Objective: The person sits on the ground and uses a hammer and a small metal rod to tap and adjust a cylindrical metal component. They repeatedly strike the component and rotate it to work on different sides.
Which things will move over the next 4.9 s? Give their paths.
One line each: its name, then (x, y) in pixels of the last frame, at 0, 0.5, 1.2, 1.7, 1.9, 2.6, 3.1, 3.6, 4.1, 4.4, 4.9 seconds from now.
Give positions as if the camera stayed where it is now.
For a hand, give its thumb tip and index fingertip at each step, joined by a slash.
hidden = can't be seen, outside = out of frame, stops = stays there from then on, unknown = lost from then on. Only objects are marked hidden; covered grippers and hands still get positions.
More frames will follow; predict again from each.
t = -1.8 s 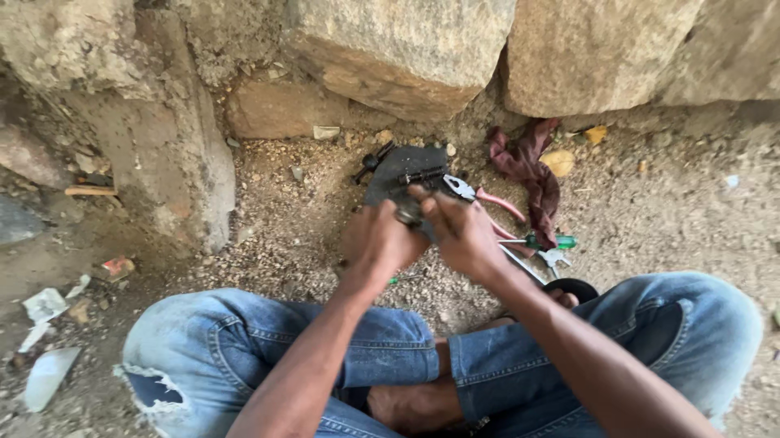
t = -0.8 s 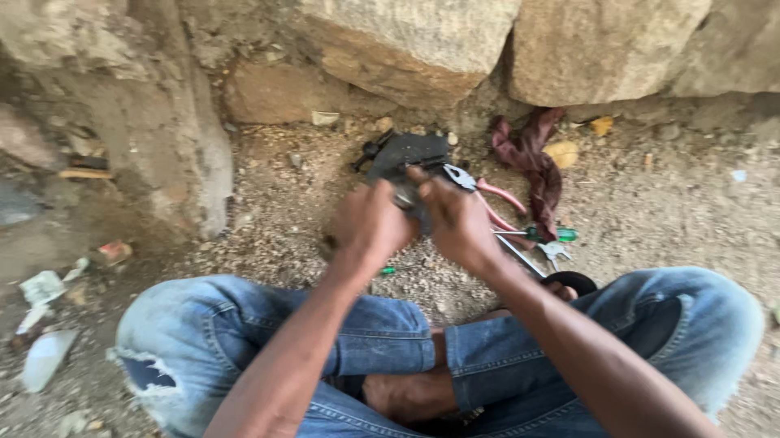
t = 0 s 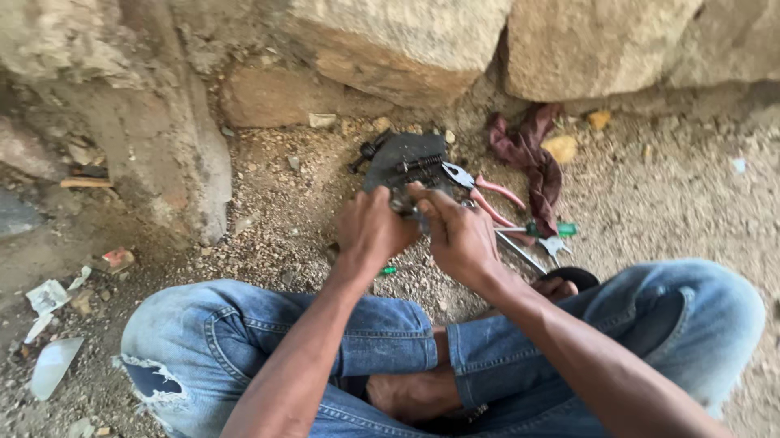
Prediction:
flanged metal cylinder: (399, 203) (401, 206) (408, 213) (402, 208) (408, 214) (387, 194) (400, 203) (410, 200) (410, 211) (417, 219) (414, 223)
small piece of blue sandpaper: (422, 220) hidden hidden hidden hidden hidden (457, 178) (454, 200) (448, 197) (452, 207) (452, 219)
left hand: (415, 203)/(400, 216) (417, 216)/(403, 221) (426, 218)/(413, 226) (429, 215)/(416, 222) (426, 215)/(418, 217) (412, 210)/(406, 205) (423, 221)/(419, 205) (445, 221)/(429, 202) (431, 225)/(420, 217) (422, 234)/(424, 222) (417, 235)/(417, 229)
right hand: (426, 196)/(414, 181) (430, 204)/(417, 185) (438, 203)/(417, 183) (435, 205)/(416, 185) (433, 199)/(416, 186) (452, 211)/(429, 199) (470, 173)/(454, 162) (455, 184)/(445, 173) (445, 202)/(441, 188) (446, 214)/(444, 205) (446, 222)/(434, 212)

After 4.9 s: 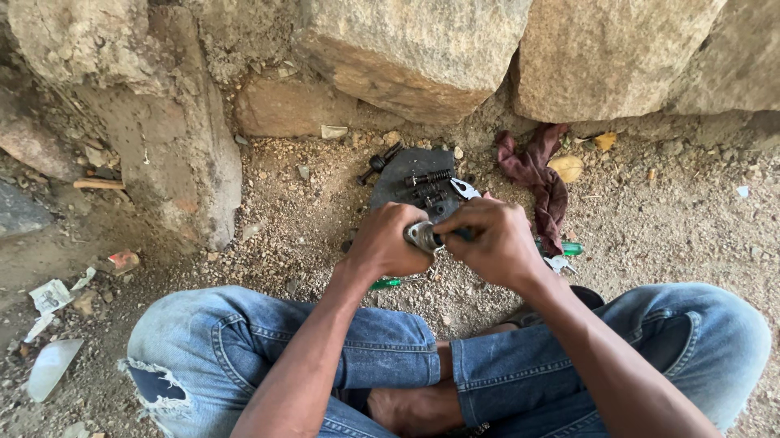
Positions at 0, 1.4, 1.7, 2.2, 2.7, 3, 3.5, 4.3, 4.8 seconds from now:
flanged metal cylinder: (419, 236) (403, 245) (382, 232) (376, 230) (377, 236) (365, 242) (366, 244) (371, 230) (363, 223)
left hand: (422, 248)/(422, 243) (409, 260)/(411, 254) (411, 246)/(413, 237) (405, 239)/(409, 225) (404, 245)/(409, 241) (384, 266)/(388, 264) (380, 265)/(390, 262) (392, 245)/(401, 242) (391, 235)/(397, 232)
right hand: (452, 237)/(440, 227) (444, 251)/(460, 236) (453, 240)/(456, 255) (434, 257)/(439, 266) (436, 249)/(443, 273) (430, 258)/(445, 261) (430, 263)/(437, 265) (437, 249)/(454, 249) (427, 246)/(437, 260)

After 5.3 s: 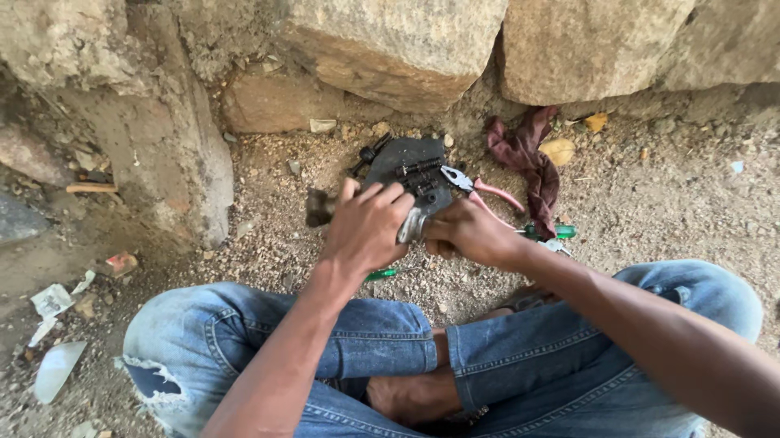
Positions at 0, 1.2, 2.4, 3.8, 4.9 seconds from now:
flanged metal cylinder: (366, 218) (386, 231) (392, 243) (367, 217) (369, 211)
left hand: (400, 222)/(404, 209) (387, 248)/(397, 241) (391, 268)/(395, 260) (403, 198)/(404, 204) (398, 197)/(407, 201)
right hand: (413, 235)/(420, 247) (429, 232)/(417, 243) (436, 230)/(418, 254) (427, 230)/(424, 248) (434, 249)/(425, 238)

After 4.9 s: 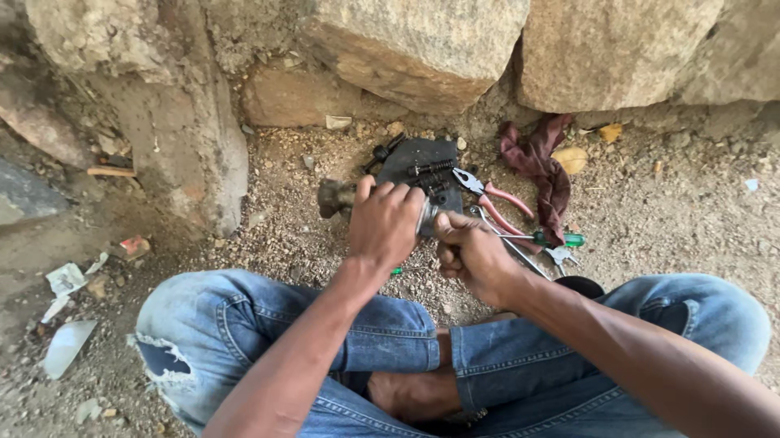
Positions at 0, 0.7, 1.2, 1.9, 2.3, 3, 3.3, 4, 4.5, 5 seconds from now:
flanged metal cylinder: (378, 209) (396, 248) (400, 238) (392, 222) (404, 238) (380, 202) (392, 198) (399, 203) (400, 197) (417, 220)
left hand: (408, 198)/(416, 202) (379, 273)/(384, 266) (387, 257)/(393, 257) (407, 234)/(408, 235) (399, 270)/(413, 260) (414, 187)/(414, 190) (435, 195)/(422, 192) (434, 229)/(417, 190) (430, 215)/(416, 180) (430, 233)/(429, 220)
right hand: (441, 251)/(432, 239) (435, 253)/(429, 267) (441, 248)/(430, 256) (438, 239)/(430, 242) (445, 250)/(432, 249) (441, 198)/(442, 220) (445, 201)/(434, 221) (506, 160)/(487, 169) (483, 193)/(486, 210) (443, 250)/(436, 233)

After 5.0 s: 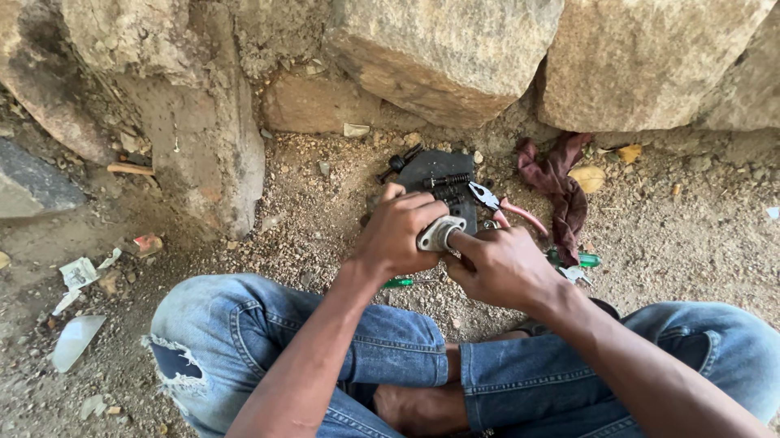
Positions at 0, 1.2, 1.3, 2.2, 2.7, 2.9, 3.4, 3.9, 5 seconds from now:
flanged metal cylinder: (429, 231) (420, 213) (421, 214) (427, 234) (428, 232) (423, 232) (411, 230) (408, 224) (429, 226)
small piece of blue sandpaper: hidden hidden hidden (456, 225) (449, 226) (441, 230) (441, 233) (444, 230) (449, 225)
left hand: (442, 245)/(441, 232) (434, 226)/(427, 219) (434, 223)/(426, 220) (434, 263)/(440, 246) (433, 259)/(438, 243) (421, 255)/(428, 243) (423, 244)/(424, 236) (440, 233)/(424, 227) (453, 245)/(444, 232)
right hand: (454, 263)/(448, 245) (495, 214)/(490, 190) (491, 217)/(492, 197) (461, 239)/(457, 222) (461, 239)/(455, 230) (455, 252)/(452, 239) (451, 250)/(447, 239) (454, 236)/(449, 230) (457, 231)/(458, 225)

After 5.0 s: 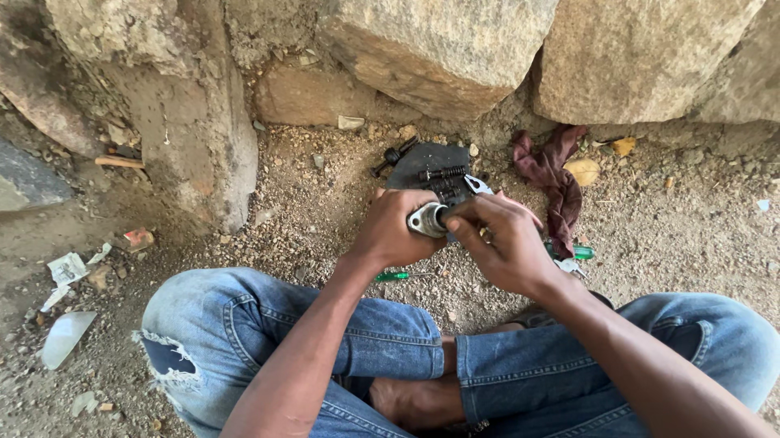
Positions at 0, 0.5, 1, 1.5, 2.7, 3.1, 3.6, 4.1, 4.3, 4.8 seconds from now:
flanged metal cylinder: (424, 219) (428, 222) (427, 234) (427, 238) (432, 236) (432, 234) (429, 233) (418, 234) (422, 228) (403, 210)
small piece of blue sandpaper: (445, 218) (450, 219) (447, 234) hidden hidden hidden hidden hidden hidden hidden
left hand: (448, 238)/(440, 226) (446, 238)/(436, 229) (432, 255)/(434, 243) (429, 263)/(434, 249) (451, 255)/(445, 241) (457, 258)/(448, 239) (457, 258)/(445, 239) (442, 257)/(428, 245) (450, 249)/(436, 236) (433, 230)/(433, 223)
right hand: (453, 225)/(454, 218) (457, 232)/(462, 218) (473, 248)/(459, 235) (457, 271)/(448, 244) (459, 249)/(454, 246) (459, 247)/(456, 241) (455, 245)/(452, 241) (452, 257)/(449, 248) (456, 246)/(449, 240) (449, 270)/(436, 252)

